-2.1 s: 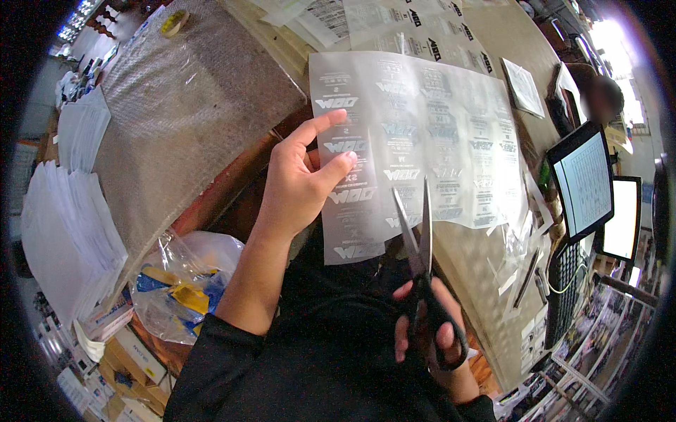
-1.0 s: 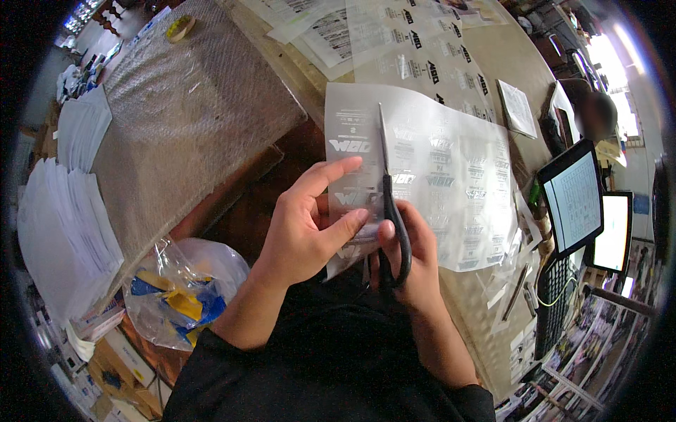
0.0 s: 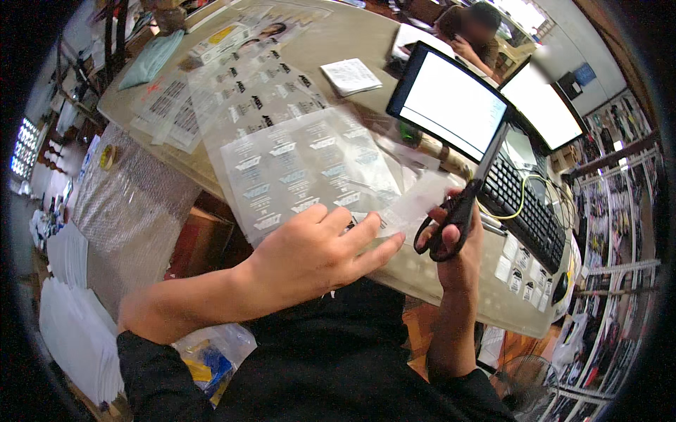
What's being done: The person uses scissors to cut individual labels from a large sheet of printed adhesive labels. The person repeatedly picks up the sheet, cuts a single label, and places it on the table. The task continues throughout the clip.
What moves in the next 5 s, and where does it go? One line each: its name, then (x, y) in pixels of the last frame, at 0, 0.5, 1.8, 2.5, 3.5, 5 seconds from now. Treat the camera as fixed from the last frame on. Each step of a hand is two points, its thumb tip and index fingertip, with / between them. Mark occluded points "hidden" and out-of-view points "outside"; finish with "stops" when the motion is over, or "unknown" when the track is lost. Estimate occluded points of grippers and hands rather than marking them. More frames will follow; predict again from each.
black-handled scissors: (472, 190) (502, 203) (400, 292) (422, 251) (425, 255) (423, 256)
long printed label strip: (396, 214) (417, 213) (340, 188) (375, 188) (384, 196) (383, 196)
left hand: (357, 253)/(396, 239) (362, 250)/(415, 228) (357, 242)/(362, 212) (406, 215)/(412, 197) (420, 230)/(418, 204) (421, 230)/(421, 201)
right hand: (449, 227)/(452, 190) (466, 210)/(480, 196) (408, 325)/(385, 300) (423, 288)/(404, 250) (417, 297)/(408, 252) (398, 305)/(408, 254)

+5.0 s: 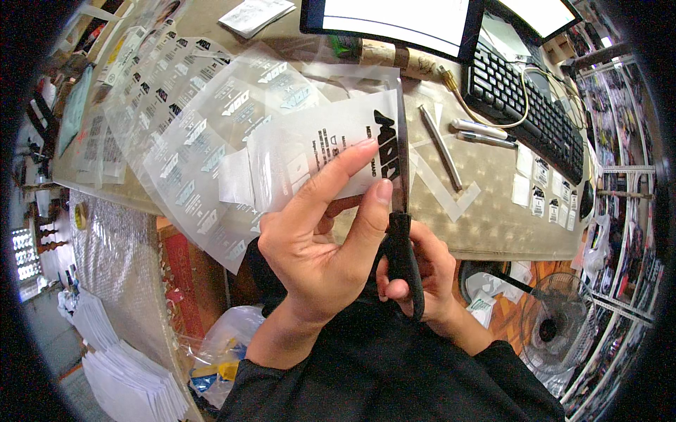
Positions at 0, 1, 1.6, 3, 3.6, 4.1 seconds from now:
black-handled scissors: (400, 219) (465, 205) (459, 200) stops
long printed label strip: (296, 156) (295, 136) (284, 137) (291, 153) stops
left hand: (378, 188)/(363, 143) (335, 186)/(336, 173) (323, 194)/(319, 184) (308, 233)/(302, 225) (314, 232)/(307, 221) (318, 230)/(316, 210)
right hand: (376, 299)/(381, 216) (477, 244)/(483, 207) (585, 201)/(594, 196) (593, 211)/(594, 203) (449, 400)/(432, 387) (481, 246)/(488, 225)

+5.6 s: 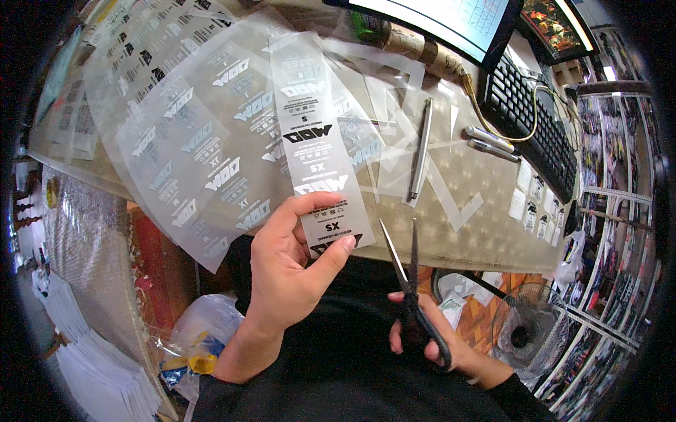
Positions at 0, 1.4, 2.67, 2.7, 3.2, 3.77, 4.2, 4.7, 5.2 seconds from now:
black-handled scissors: (411, 298) (372, 287) (373, 280) (373, 280) (384, 291) (402, 293) (404, 292) (405, 284) (406, 276)
long printed label strip: (313, 148) (317, 152) (327, 166) (328, 167) (335, 178) (364, 211) (368, 214) (372, 225) (377, 233)
left hand: (347, 239)/(336, 196) (352, 255)/(339, 211) (357, 265)/(349, 226) (359, 267)/(350, 227) (361, 268)/(344, 211) (368, 250)/(349, 187) (370, 252)/(351, 191) (372, 263)/(355, 200) (377, 274)/(364, 213)
right hand: (430, 353)/(396, 288) (364, 346)/(364, 283) (364, 332)/(366, 281) (365, 331)/(367, 279) (375, 335)/(376, 284) (389, 342)/(386, 284) (385, 340)/(386, 285) (388, 334)/(388, 279) (387, 329)/(392, 275)

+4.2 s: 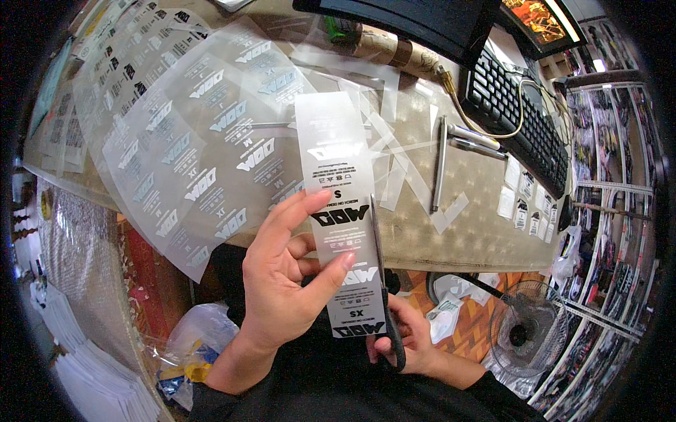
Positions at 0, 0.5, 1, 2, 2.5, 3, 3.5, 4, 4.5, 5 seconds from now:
black-handled scissors: (386, 298) (386, 290) (387, 281) (420, 309) (414, 312) (411, 315) (412, 312) (411, 308) (450, 250) (456, 240)
long printed label strip: (342, 219) (347, 231) (352, 239) (349, 278) (352, 290) (348, 294) (348, 294) (339, 295) (269, 152) (251, 160)
left hand: (347, 258)/(325, 197) (350, 269)/(329, 206) (355, 280)/(338, 218) (327, 293)/(362, 232) (343, 311)/(373, 244) (337, 314)/(366, 249) (334, 311)/(361, 249) (336, 307)/(361, 242) (271, 133)/(255, 77) (173, 47)/(165, 26)
right hand: (369, 346)/(369, 291) (372, 340)/(372, 285) (371, 336)/(375, 280) (453, 360)/(408, 310) (441, 363)/(403, 309) (441, 370)/(404, 311) (440, 363)/(407, 308) (430, 355)/(404, 305) (448, 306)/(435, 250) (442, 286)/(444, 238)

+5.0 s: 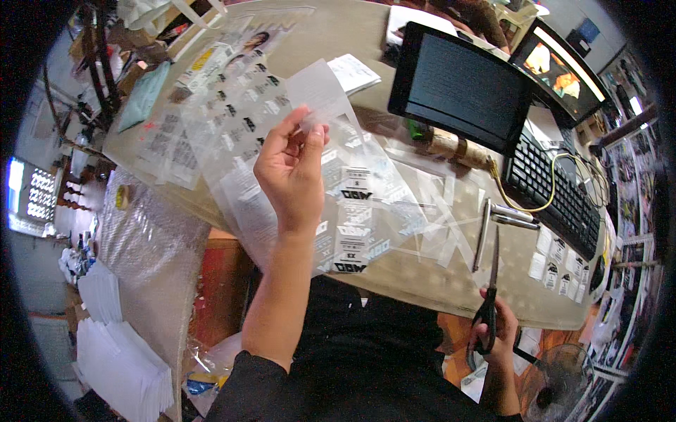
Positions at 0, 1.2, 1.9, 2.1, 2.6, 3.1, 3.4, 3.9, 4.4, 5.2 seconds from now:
black-handled scissors: (491, 293) (429, 314) (428, 314) (428, 315) (429, 318) (428, 320) (427, 319) (436, 301) (434, 326) (434, 320)
small translucent label with white print: (320, 97) (409, 253) (405, 261) (406, 261) (406, 264) (407, 265) (406, 264) (400, 242) (416, 250) (421, 255)
left hand: (316, 132)/(307, 112) (423, 277)/(417, 261) (423, 283)/(417, 269) (425, 285)/(418, 269) (424, 288)/(419, 271) (426, 288)/(419, 272) (425, 288)/(419, 272) (412, 268)/(410, 255) (422, 282)/(419, 267) (430, 287)/(424, 271)
right hand: (476, 326)/(483, 293) (421, 350)/(418, 307) (417, 351)/(418, 306) (416, 353)/(418, 308) (410, 359)/(418, 309) (410, 359)/(417, 313) (408, 356)/(415, 313) (427, 332)/(422, 303) (433, 363)/(420, 318) (422, 359)/(423, 312)

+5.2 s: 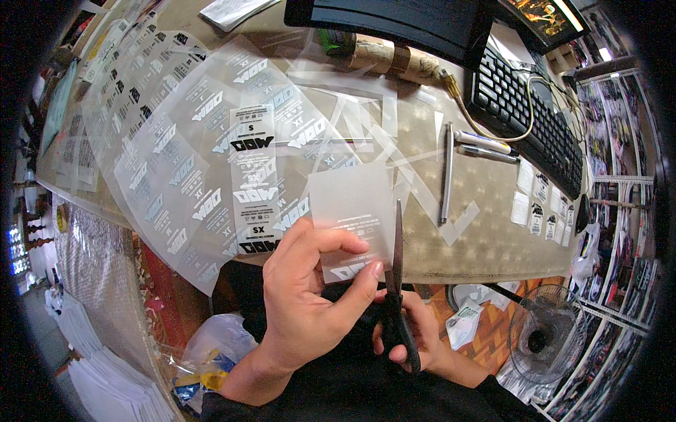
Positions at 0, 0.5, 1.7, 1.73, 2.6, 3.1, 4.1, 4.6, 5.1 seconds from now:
black-handled scissors: (393, 301) (391, 300) (392, 314) (392, 313) (391, 306) (392, 305) (395, 268) (391, 299) (388, 292)
small translucent label with white print: (352, 219) (351, 218) (355, 237) (355, 237) (354, 242) (352, 243) (359, 205) (346, 224) (350, 229)
left hand: (374, 266)/(360, 244) (371, 264)/(360, 242) (356, 258)/(349, 236) (357, 259)/(349, 237) (362, 262)/(355, 236) (370, 267)/(364, 236) (349, 232)/(347, 212) (359, 240)/(349, 214) (367, 246)/(354, 218)
right hand: (382, 357)/(377, 288) (373, 357)/(377, 294) (389, 368)/(373, 301) (387, 367)/(373, 301) (374, 362)/(375, 294) (368, 358)/(374, 298) (382, 316)/(381, 272) (393, 354)/(377, 288) (375, 348)/(377, 284)

